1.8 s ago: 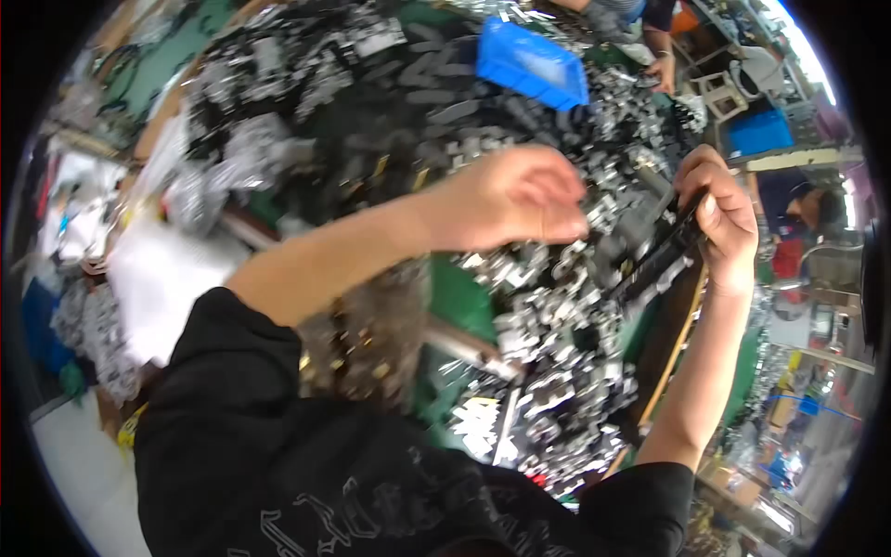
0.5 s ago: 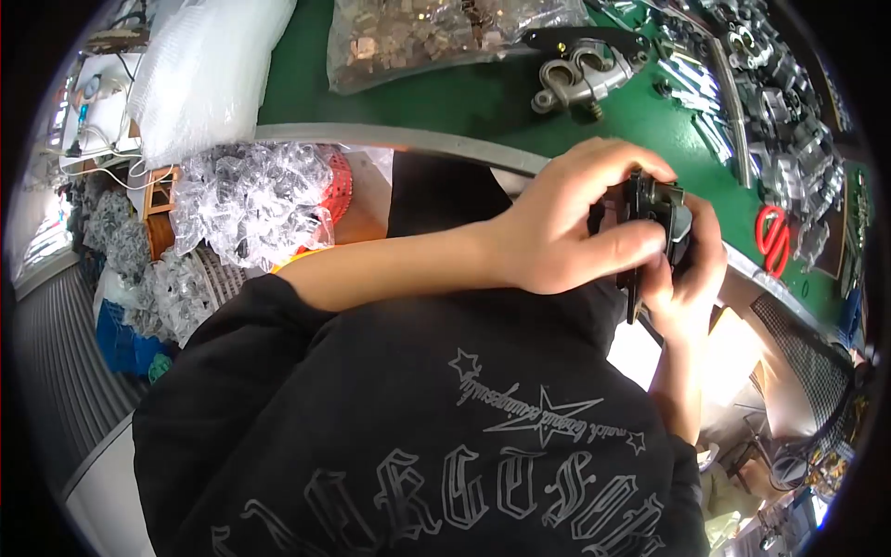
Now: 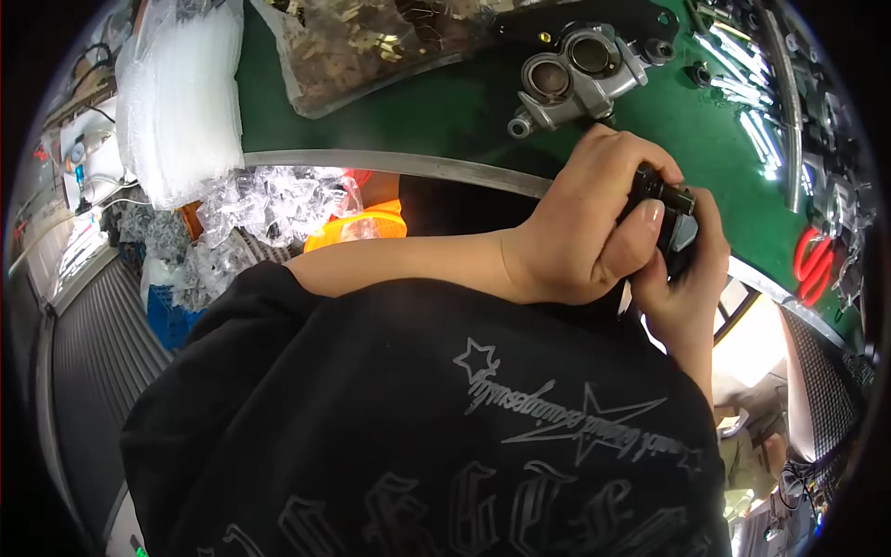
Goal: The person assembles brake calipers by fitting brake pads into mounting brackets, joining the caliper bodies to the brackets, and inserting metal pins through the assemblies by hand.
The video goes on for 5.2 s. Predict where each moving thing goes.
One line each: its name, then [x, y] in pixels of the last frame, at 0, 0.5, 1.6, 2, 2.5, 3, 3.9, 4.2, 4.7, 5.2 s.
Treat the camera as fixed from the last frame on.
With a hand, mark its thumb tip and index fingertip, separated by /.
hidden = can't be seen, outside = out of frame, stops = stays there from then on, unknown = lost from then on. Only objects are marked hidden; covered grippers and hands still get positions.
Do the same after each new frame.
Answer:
silver brake caliper with black bracket: [664, 223] [685, 203] [682, 226] [688, 222] [702, 223] [698, 213] [691, 221] [699, 233] [708, 248] [720, 241]
left hand: [651, 210]/[664, 168] [673, 168]/[682, 146] [673, 207]/[681, 176] [678, 205]/[683, 180] [692, 209]/[701, 190] [691, 197]/[698, 172] [676, 188]/[686, 166] [690, 220]/[700, 200] [701, 287]/[752, 211] [731, 280]/[751, 195]
right hand: [639, 240]/[664, 194] [656, 236]/[670, 193] [654, 235]/[677, 201] [668, 223]/[699, 201] [674, 236]/[711, 196] [673, 242]/[708, 192] [670, 238]/[718, 191] [678, 239]/[734, 209] [713, 244]/[741, 215] [708, 263]/[742, 214]

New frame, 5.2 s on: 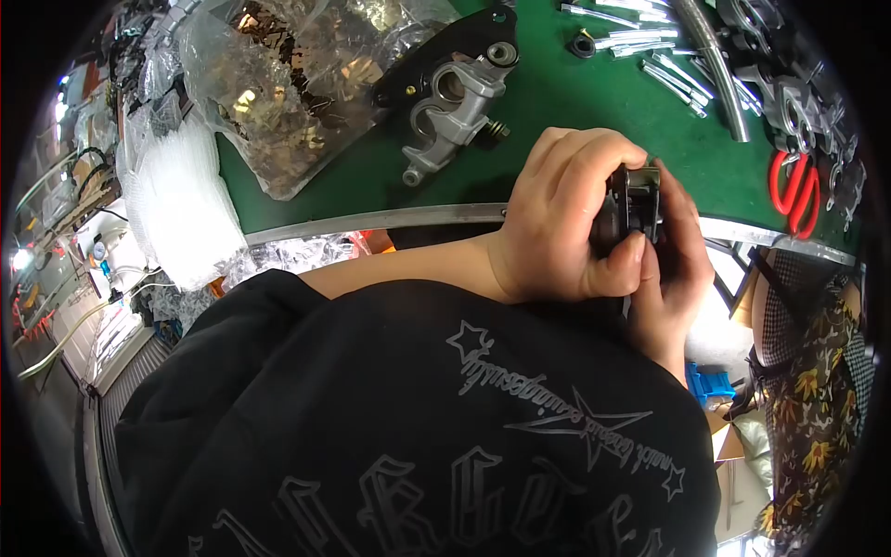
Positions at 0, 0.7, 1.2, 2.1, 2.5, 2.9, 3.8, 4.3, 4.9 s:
silver brake caliper with black bracket: [629, 209] [645, 232] [664, 215] [578, 285] [525, 338] [521, 362] [491, 337] [499, 321] [500, 304]
left hand: [647, 246]/[635, 150] [663, 250]/[657, 180] [689, 235]/[684, 165] [516, 270]/[575, 219] [480, 342]/[504, 284] [481, 408]/[497, 312] [486, 436]/[469, 285] [502, 404]/[458, 275] [521, 384]/[458, 267]
right hand: [635, 235]/[656, 170] [639, 231]/[645, 192] [667, 213]/[658, 176] [598, 278]/[634, 216] [541, 348]/[565, 262] [513, 384]/[572, 299] [499, 381]/[560, 260] [516, 335]/[560, 258] [515, 325]/[585, 210]

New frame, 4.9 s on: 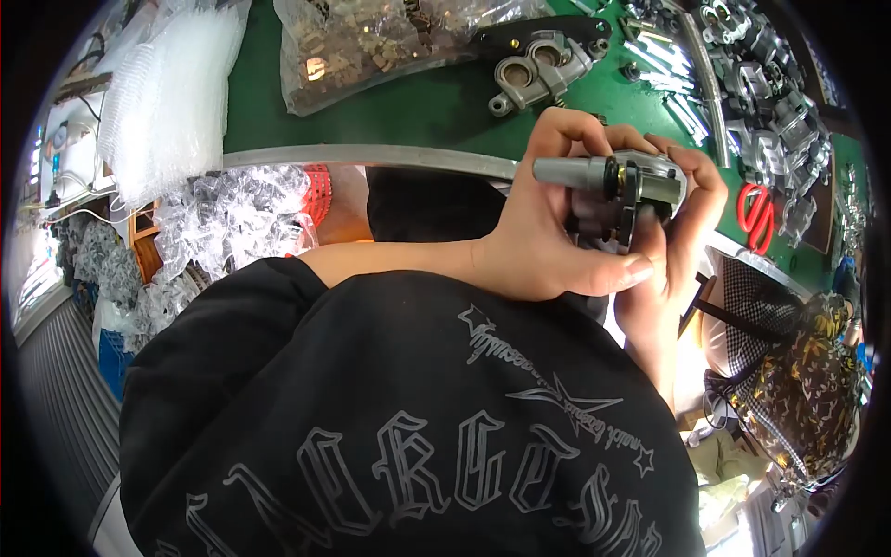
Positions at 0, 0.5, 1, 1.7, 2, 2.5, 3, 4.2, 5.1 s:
silver brake caliper with black bracket: [620, 195] [659, 171] [658, 164] [647, 158] [638, 166] [629, 141] [625, 136] [628, 133] [635, 69]
left hand: [633, 274]/[607, 145] [680, 231]/[639, 117] [642, 134]/[682, 127] [637, 187]/[613, 103] [644, 228]/[614, 115] [641, 198]/[600, 94] [635, 193]/[596, 90] [659, 207]/[598, 79] [669, 141]/[638, 64]
right hand: [639, 208]/[676, 145] [653, 242]/[694, 126] [735, 227]/[720, 143] [645, 203]/[693, 127] [643, 191]/[679, 118] [640, 214]/[682, 92] [633, 193]/[667, 85] [645, 156]/[663, 74] [652, 59]/[662, 96]

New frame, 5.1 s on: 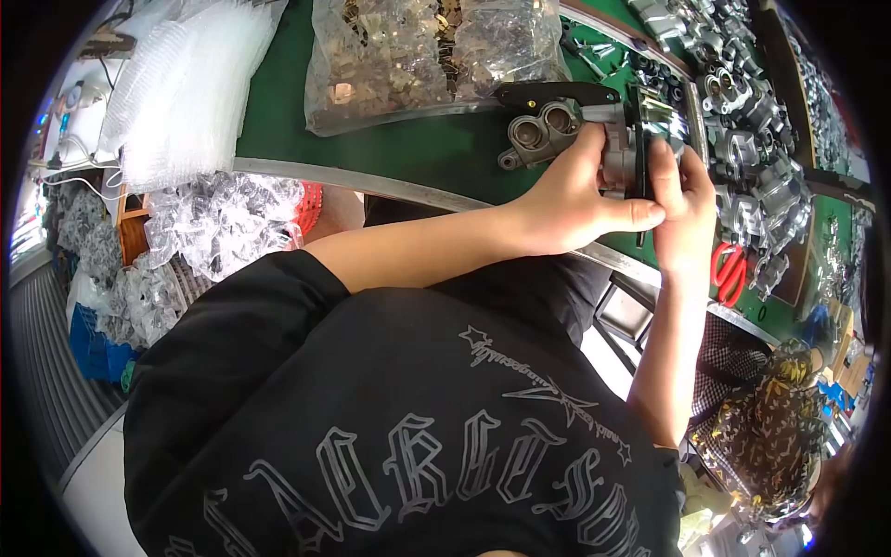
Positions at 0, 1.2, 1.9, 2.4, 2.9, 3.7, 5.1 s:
silver brake caliper with black bracket: [635, 146] [652, 188] [634, 192] [636, 191] [629, 180] [649, 182] [810, 331]
left hand: [653, 215]/[638, 141] [647, 268]/[641, 143] [633, 265]/[622, 152] [635, 269]/[619, 147] [637, 254]/[617, 136] [655, 253]/[630, 137] [793, 352]/[817, 317]
right hand: [652, 142]/[654, 170] [646, 231]/[686, 160] [635, 221]/[677, 159] [652, 214]/[673, 152] [631, 216]/[668, 145] [682, 196]/[700, 146] [814, 343]/[817, 332]

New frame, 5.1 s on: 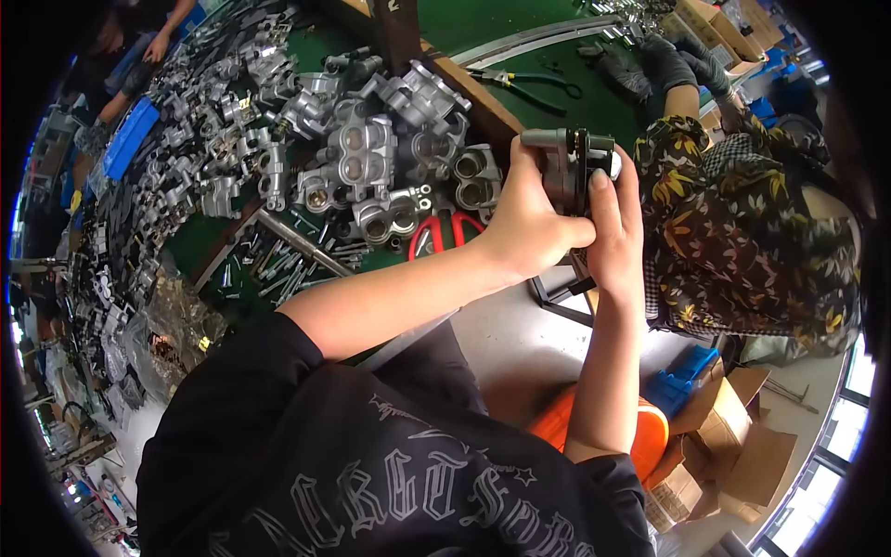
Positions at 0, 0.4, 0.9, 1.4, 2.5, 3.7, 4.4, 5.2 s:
silver brake caliper with black bracket: [574, 167] [592, 139] [589, 144] [589, 139] [583, 74] [583, 90] [586, 101] [586, 99]
left hand: [583, 225]/[562, 138] [603, 195]/[584, 116] [605, 189]/[576, 116] [607, 182]/[576, 116] [610, 114]/[573, 67] [615, 81]/[604, 62] [572, 91]/[574, 86] [574, 89]/[575, 85]
right hand: [595, 171]/[596, 142] [614, 154]/[612, 125] [601, 153]/[605, 129] [605, 143]/[609, 124] [599, 78]/[594, 76] [500, 238]/[502, 222] [498, 245]/[498, 237] [497, 245]/[498, 234]

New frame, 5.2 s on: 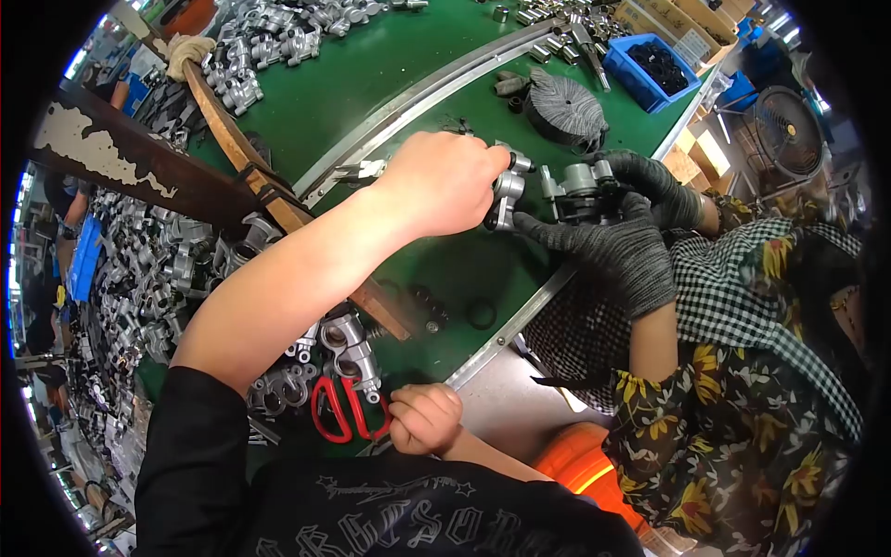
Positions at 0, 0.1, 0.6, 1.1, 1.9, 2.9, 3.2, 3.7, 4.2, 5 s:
right hand: [397, 412]/[394, 403] [397, 411]/[394, 403] [399, 412]/[395, 406] [400, 416]/[396, 406] [399, 414]/[396, 405] [553, 226]/[599, 183] [490, 270]/[516, 229] [482, 280]/[499, 245] [480, 276]/[494, 243] [480, 275]/[491, 245]

